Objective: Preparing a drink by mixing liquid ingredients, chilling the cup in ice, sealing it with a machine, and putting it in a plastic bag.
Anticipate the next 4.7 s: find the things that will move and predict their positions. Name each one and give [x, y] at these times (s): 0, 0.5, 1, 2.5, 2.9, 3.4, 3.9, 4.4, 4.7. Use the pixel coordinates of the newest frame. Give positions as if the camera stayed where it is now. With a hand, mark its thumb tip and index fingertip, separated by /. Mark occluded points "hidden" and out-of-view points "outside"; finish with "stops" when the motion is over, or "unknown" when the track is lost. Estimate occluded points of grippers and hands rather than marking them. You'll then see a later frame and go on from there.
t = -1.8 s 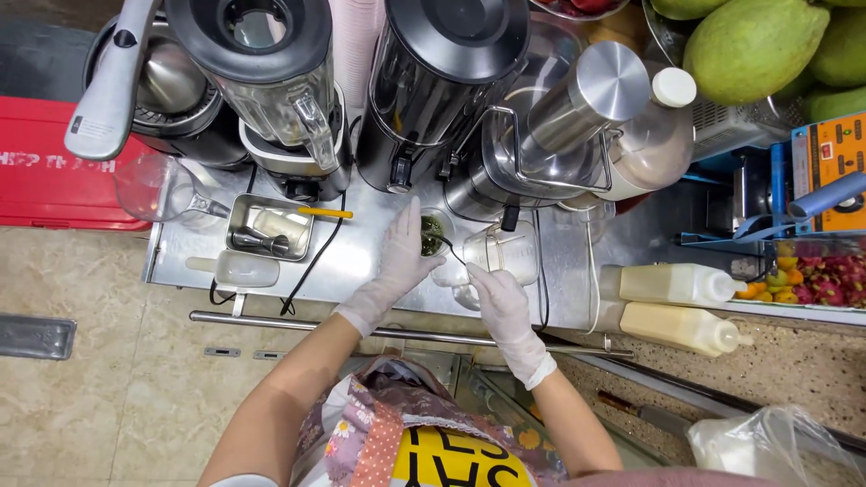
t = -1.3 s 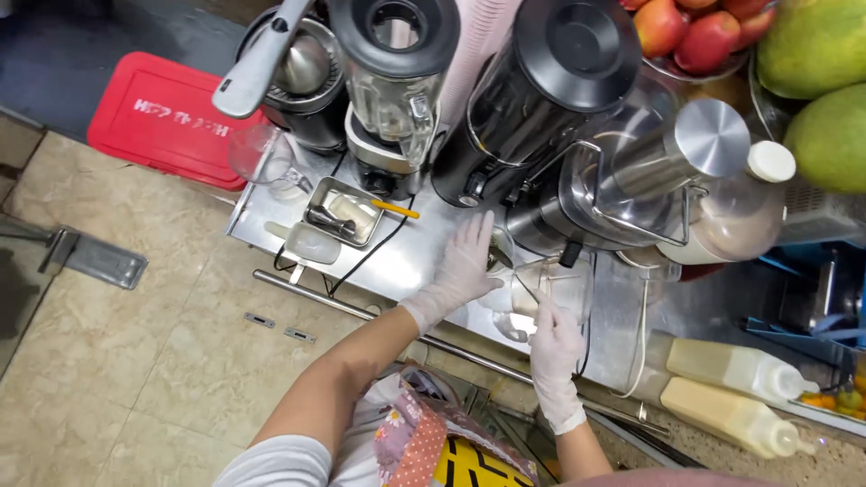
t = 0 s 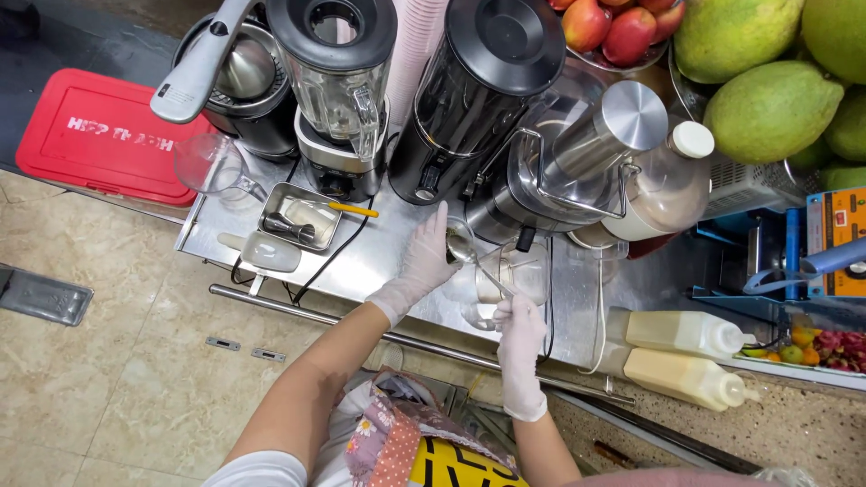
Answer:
clear plastic cup of green drink: [457, 243] [426, 260] [126, 387] outside outside outside outside outside outside
metal spoon: [480, 266] [536, 300] hidden hidden hidden hidden hidden [531, 310] [531, 310]
red cooler lid: [111, 137] [111, 137] [111, 137] [138, 216] [59, 195] [41, 132] [73, 257] stops
translucent plastic ice scoop: [268, 252] [268, 252] [268, 252] [268, 252] [268, 252] [268, 252] [268, 252] [268, 252] [297, 298]
left hand: [461, 267]/[439, 202] [440, 278]/[408, 215] [185, 381]/[80, 370] [50, 334]/outside [33, 331]/outside [22, 322]/outside outside outside outside
right hand: [520, 298]/[510, 289] [562, 318]/[557, 309] [355, 301]/[356, 280] [121, 283]/[83, 278] [34, 255]/[16, 245] [14, 131]/[16, 126] outside [178, 289]/[188, 255] [238, 284]/[242, 276]

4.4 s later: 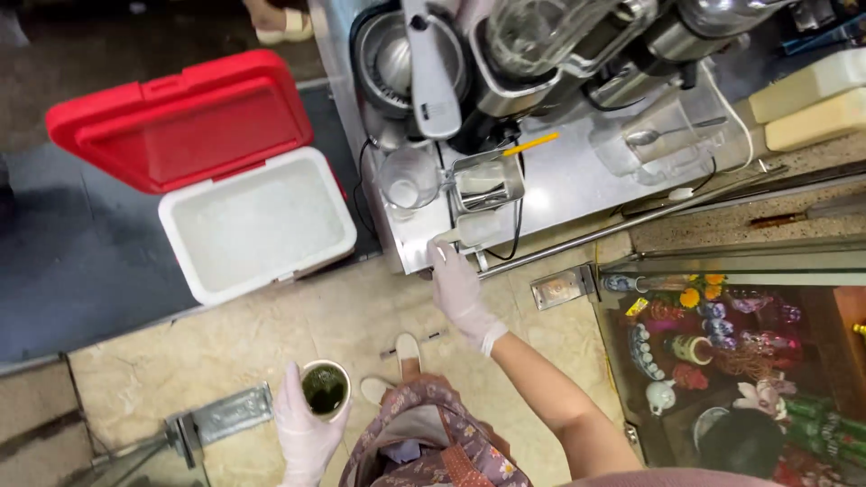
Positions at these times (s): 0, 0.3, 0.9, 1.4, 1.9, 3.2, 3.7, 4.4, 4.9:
clear plastic cup of green drink: [325, 388] [341, 381] [321, 407] [421, 370] [424, 366] [404, 363] [402, 373] [399, 362] [379, 366]
translucent plastic ice scoop: [457, 241] [491, 244] [479, 418] [376, 417] [376, 419] [425, 386] [402, 407] [412, 388] [402, 401]
left hand: [347, 399]/[289, 366] [358, 398]/[308, 348] [323, 432]/[322, 360] [412, 394]/[437, 338] [420, 387]/[430, 334] [394, 396]/[401, 346] [400, 397]/[401, 345] [399, 386]/[390, 333] [374, 384]/[376, 341]
right hand: [437, 275]/[432, 243] [446, 257]/[444, 249] [471, 420]/[473, 431] [379, 438]/[374, 439] [363, 427]/[368, 420] [393, 419]/[397, 416] [387, 412]/[388, 411] [404, 416]/[405, 404] [391, 446]/[381, 444]

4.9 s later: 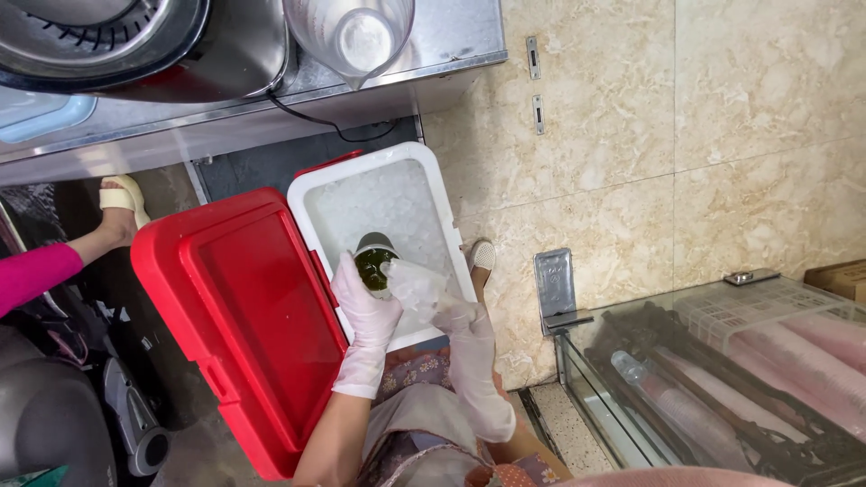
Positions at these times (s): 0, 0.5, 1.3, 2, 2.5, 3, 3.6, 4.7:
clear plastic cup of green drink: [375, 264] [360, 272] [341, 270] [348, 290] [271, 471] outside outside hidden
red cooler lid: [241, 329] [241, 329] [241, 329] [241, 329] [201, 298] [302, 278] [718, 197] [718, 197]
translucent plastic ice scoop: [415, 285] [434, 268] [416, 280] [411, 279] [454, 335] hidden hidden hidden
left hand: [393, 277]/[340, 255] [392, 279]/[320, 262] [377, 269]/[295, 264] [378, 297]/[310, 274] [317, 442]/[209, 403] outside [758, 297]/outside unknown
right hand: [458, 311]/[451, 314] [446, 286]/[449, 279] [469, 289]/[460, 293] [458, 295]/[453, 291] [292, 339]/[292, 295] unknown

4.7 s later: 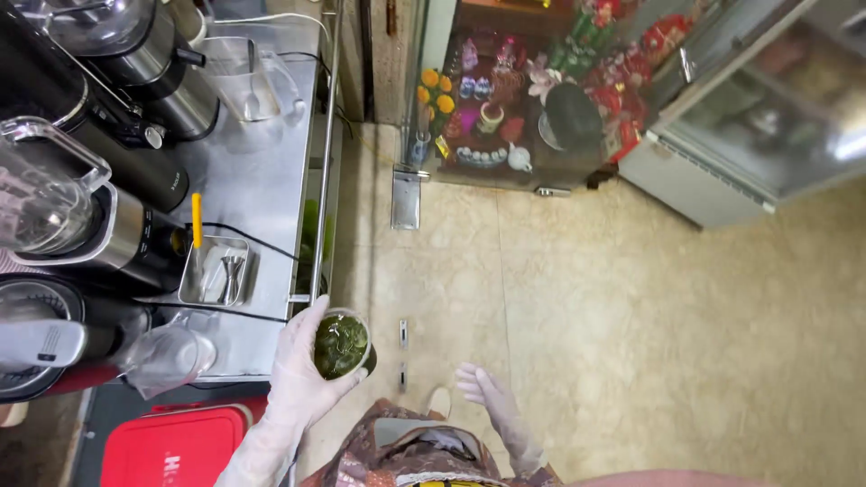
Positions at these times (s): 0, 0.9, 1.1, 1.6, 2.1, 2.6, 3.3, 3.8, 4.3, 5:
clear plastic cup of green drink: [342, 346] outside outside outside outside outside outside hidden hidden hidden
left hand: [358, 376]/[318, 301] outside outside outside outside outside outside outside outside outside
right hand: [477, 372]/[464, 365] [305, 11]/[299, 10] outside outside [244, 4]/[244, 15] [243, 7]/[253, 28] [251, 6]/[245, 15] outside outside outside

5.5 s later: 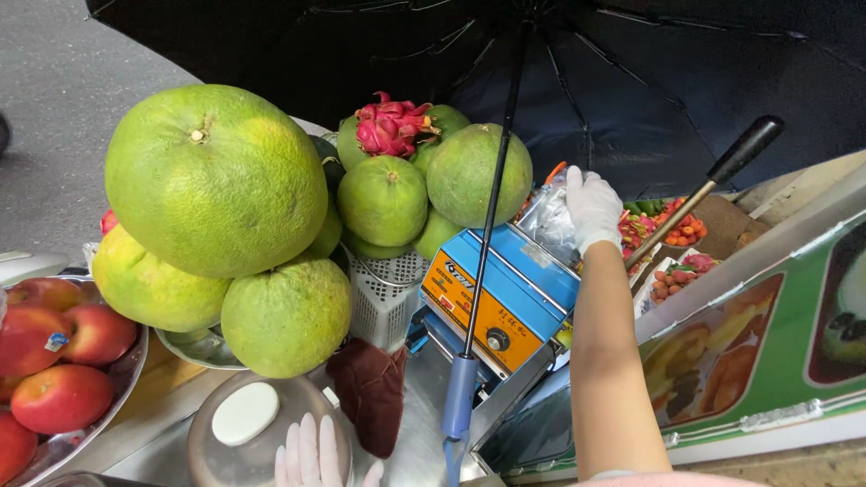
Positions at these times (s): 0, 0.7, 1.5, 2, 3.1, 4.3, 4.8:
clear plastic cup of green drink: hidden hidden hidden hidden hidden [430, 378] [402, 419]
metal sliding cup tray of the sealer: hidden hidden hidden hidden hidden [396, 383] [403, 407]
roll of sealing film: [558, 214] [562, 208] [584, 231] stops
sealer lever with black grip: [701, 193] [701, 193] [691, 243] outside [704, 230] stops
left hand: [378, 459]/[326, 423] [381, 452]/[328, 412] outside/[294, 457] outside outside [427, 413]/[401, 353] [427, 384]/[431, 349]
right hand: [573, 168]/[587, 179] [585, 150]/[603, 162] [811, 100]/[841, 95] outside/[495, 485] [646, 280]/[697, 269] [396, 468]/[394, 450] outside

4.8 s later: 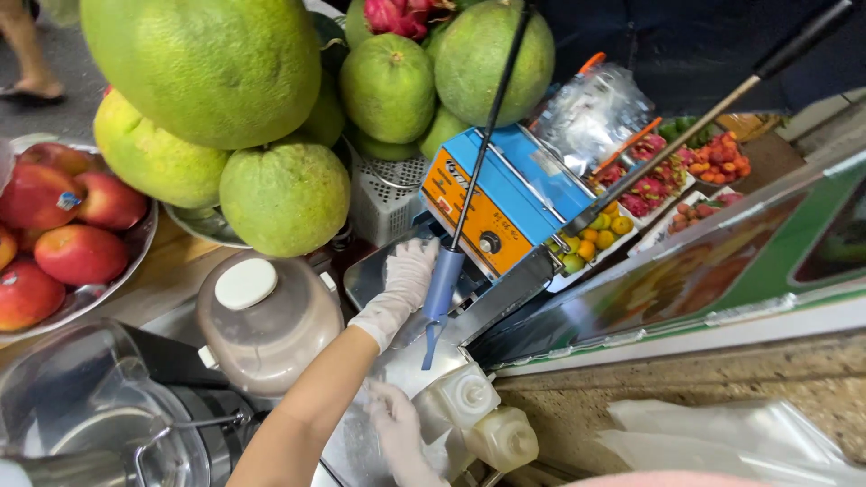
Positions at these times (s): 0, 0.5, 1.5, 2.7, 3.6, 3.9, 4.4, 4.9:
clear plastic cup of green drink: [401, 297] [363, 347] outside hidden hidden hidden outside outside
clear plastic bag: hidden [769, 467] outside outside outside outside outside outside
left hand: [428, 273]/[432, 242] [391, 341]/[343, 284] outside outside outside outside outside outside
right hand: [380, 405]/[379, 385] [680, 450]/[723, 478] outside outside outside outside outside outside

